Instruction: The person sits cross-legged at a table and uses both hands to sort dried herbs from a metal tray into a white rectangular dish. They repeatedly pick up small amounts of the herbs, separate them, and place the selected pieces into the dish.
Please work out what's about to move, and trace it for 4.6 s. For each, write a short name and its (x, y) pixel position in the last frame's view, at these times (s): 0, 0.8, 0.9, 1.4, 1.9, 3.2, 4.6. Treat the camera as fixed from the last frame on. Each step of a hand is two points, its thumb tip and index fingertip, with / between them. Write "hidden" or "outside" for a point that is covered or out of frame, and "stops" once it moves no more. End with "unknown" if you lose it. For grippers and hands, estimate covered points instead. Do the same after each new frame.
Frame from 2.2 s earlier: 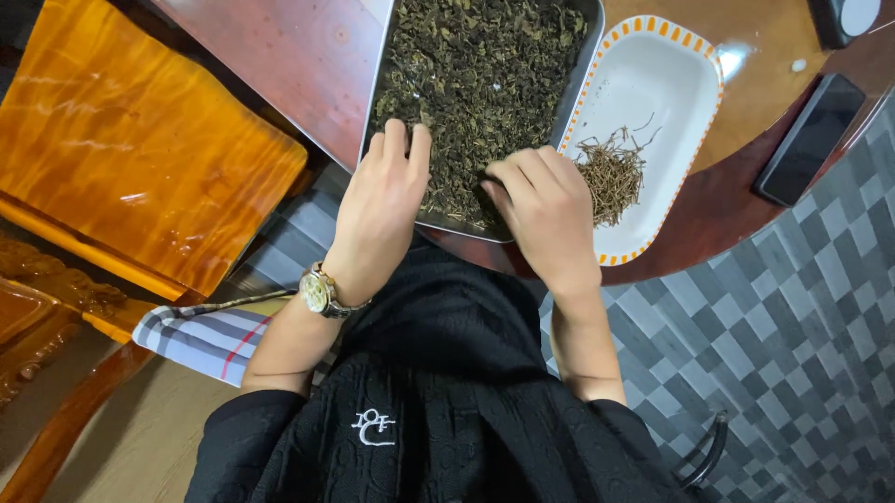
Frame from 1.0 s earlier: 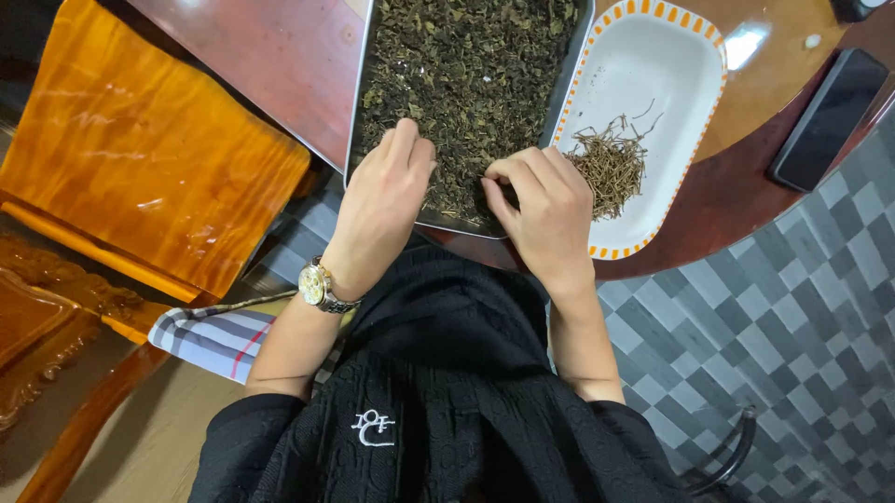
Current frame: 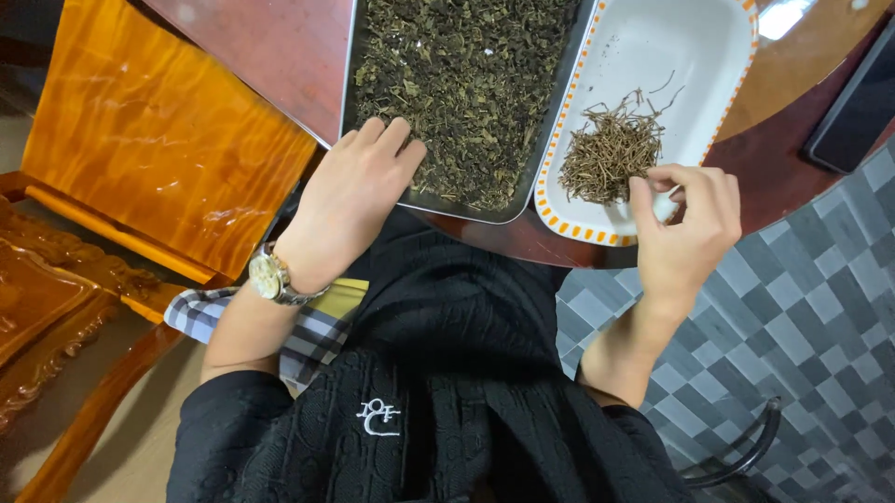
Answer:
left hand: (378, 165)/(402, 171) (374, 116)/(402, 96) (396, 97)/(425, 80) (351, 89)/(340, 104) (333, 142)/(329, 141) (381, 99)/(388, 103) (421, 162)/(426, 162)
right hand: (646, 174)/(652, 179) (490, 168)/(502, 163) (486, 162)/(493, 151) (451, 172)/(440, 148) (430, 209)/(410, 169) (480, 219)/(487, 200) (632, 211)/(632, 213)

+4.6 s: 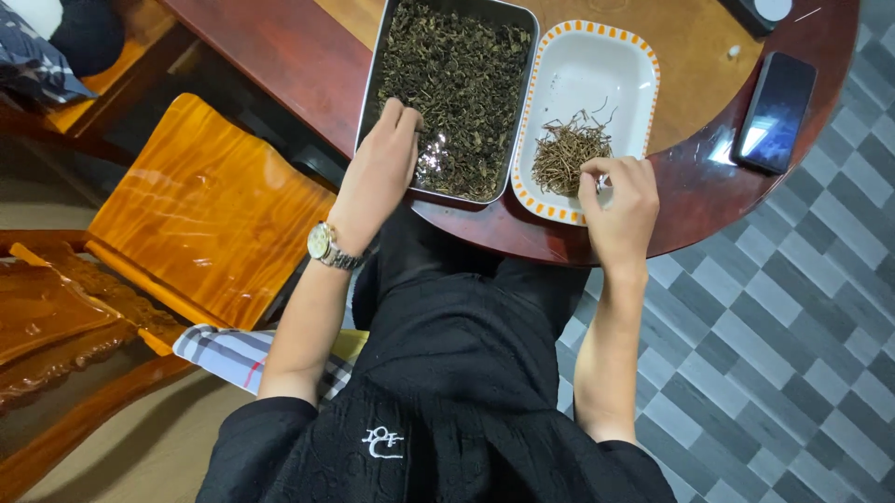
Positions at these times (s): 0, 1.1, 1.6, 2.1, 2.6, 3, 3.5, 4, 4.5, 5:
thin dried herb stem: hidden hidden hidden hidden hidden hidden (488, 185) (558, 171) hidden hidden
left hand: (414, 134)/(417, 130) (389, 98)/(411, 98) (384, 108)/(412, 101) (409, 109)/(413, 105) (423, 116)/(423, 106) (421, 118)/(428, 118) (483, 194)/(490, 183) (435, 120)/(430, 125) (404, 134)/(430, 128) (411, 131)/(432, 133)
right hand: (584, 173)/(584, 172) (567, 185)/(566, 185) (570, 186)/(569, 188) (554, 191)/(557, 186) (551, 191)/(554, 190) (537, 184)/(539, 186) (485, 189)/(491, 187) (558, 173)/(558, 181) (581, 171)/(579, 180) (567, 176)/(570, 183)

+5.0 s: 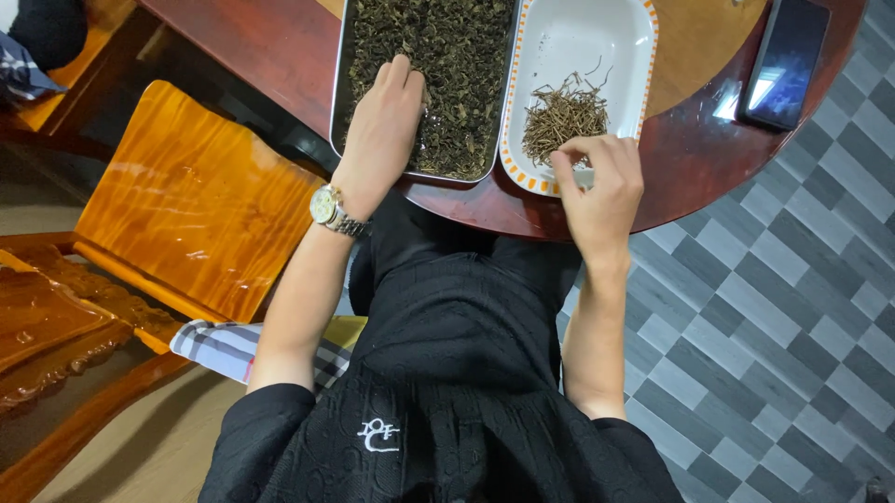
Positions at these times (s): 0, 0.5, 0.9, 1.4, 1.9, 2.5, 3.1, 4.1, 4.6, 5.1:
thin dried herb stem: hidden hidden hidden (427, 116) (443, 137) (562, 121) hidden hidden hidden hidden
dried herb sprig: hidden hidden hidden hidden hidden hidden hidden (452, 120) (493, 120) hidden
left hand: (390, 108)/(413, 110) (421, 98)/(418, 104) (398, 106)/(427, 97) (423, 116)/(419, 123) (437, 140)/(438, 136) (393, 109)/(400, 112) (404, 105)/(413, 106) (440, 117)/(440, 119) (411, 97)/(410, 100) (444, 102)/(444, 1)
right hand: (559, 148)/(563, 156) (528, 153)/(534, 157) (534, 155)/(539, 161) (477, 147)/(489, 142) (444, 134)/(448, 137) (570, 123)/(569, 127) (576, 125)/(576, 135) (455, 129)/(462, 119) (492, 121)/(498, 130) (555, 125)/(562, 135)

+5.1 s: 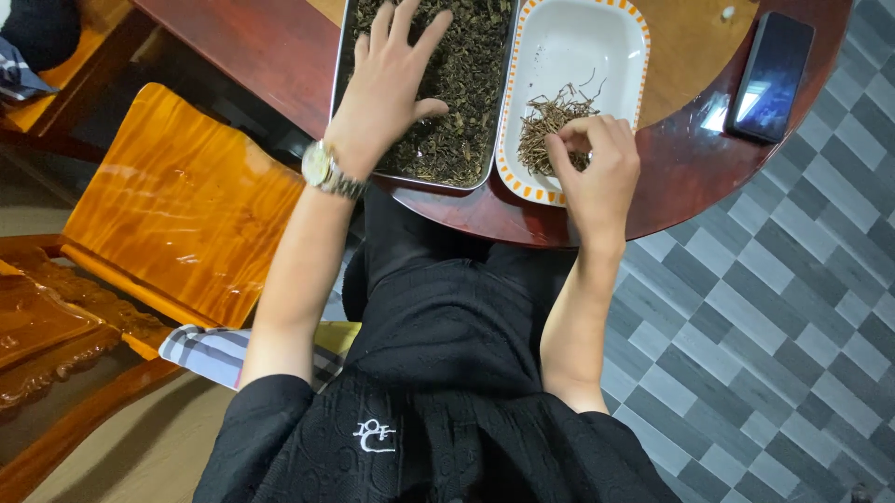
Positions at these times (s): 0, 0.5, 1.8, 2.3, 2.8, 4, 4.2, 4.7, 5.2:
thin dried herb stem: hidden hidden hidden hidden (483, 143) (550, 136) hidden hidden hidden
left hand: (445, 111)/(447, 14) (403, 57)/(425, 49) (410, 32)/(421, 12) (428, 93)/(435, 97) (478, 145)/(480, 144) (434, 138)/(428, 149) (410, 118)/(391, 79) (445, 144)/(449, 142) (425, 131)/(422, 74)
right hand: (554, 135)/(561, 146) (549, 141)/(555, 149) (546, 142)/(552, 153) (515, 143)/(521, 151) (483, 143)/(492, 144) (550, 135)/(548, 140) (572, 139)/(567, 134) (558, 141)/(556, 142) (542, 144)/(543, 146)

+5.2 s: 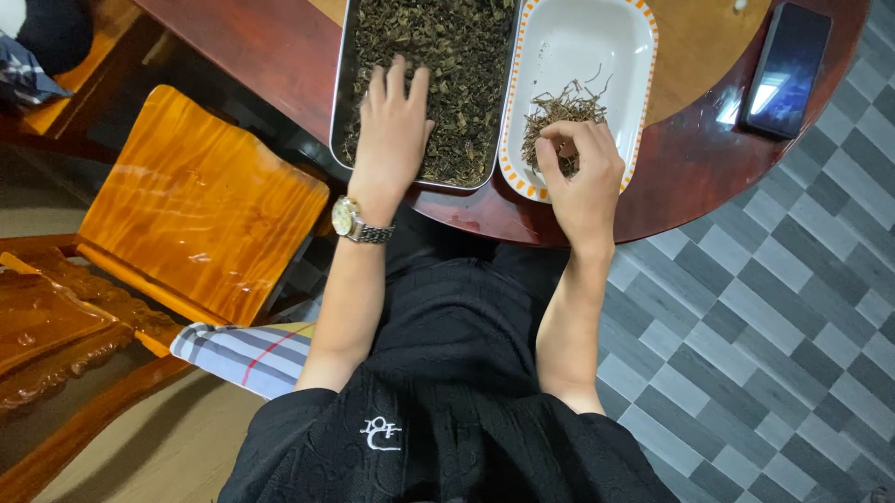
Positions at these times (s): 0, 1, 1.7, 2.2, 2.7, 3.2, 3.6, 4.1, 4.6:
left hand: (426, 125)/(422, 67) (478, 134)/(474, 31) (427, 80)/(443, 61) (429, 55)/(420, 57) (454, 54)/(443, 43) (441, 40)/(442, 40) (436, 54)/(431, 66) (431, 59)/(428, 61) (426, 57)/(426, 64)
right hand: (544, 137)/(544, 139) (537, 140)/(537, 144) (539, 144)/(540, 146) (536, 145)/(536, 145) stops

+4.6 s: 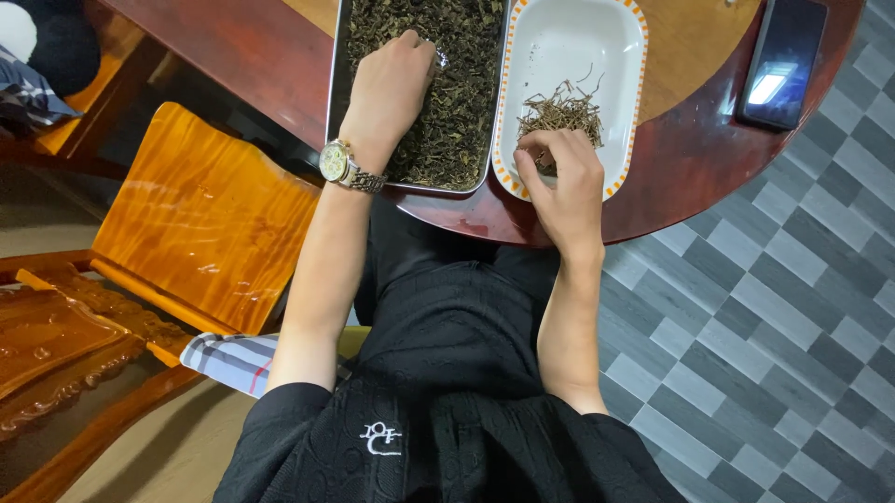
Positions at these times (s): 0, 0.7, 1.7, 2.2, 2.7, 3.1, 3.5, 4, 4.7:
left hand: (417, 65)/(417, 72) (448, 120)/(446, 123) (413, 90)/(433, 86) (428, 84)/(433, 80) (401, 92)/(419, 85) (413, 78)/(417, 81) (404, 58)/(402, 55) (406, 44)/(421, 45) (432, 62)/(431, 67)
right hand: (522, 151)/(522, 152) (484, 145)/(490, 142) (567, 138)/(567, 144) (554, 135)/(554, 142) (542, 136)/(543, 144) (546, 138)/(543, 144) (544, 138)/(542, 144) stops

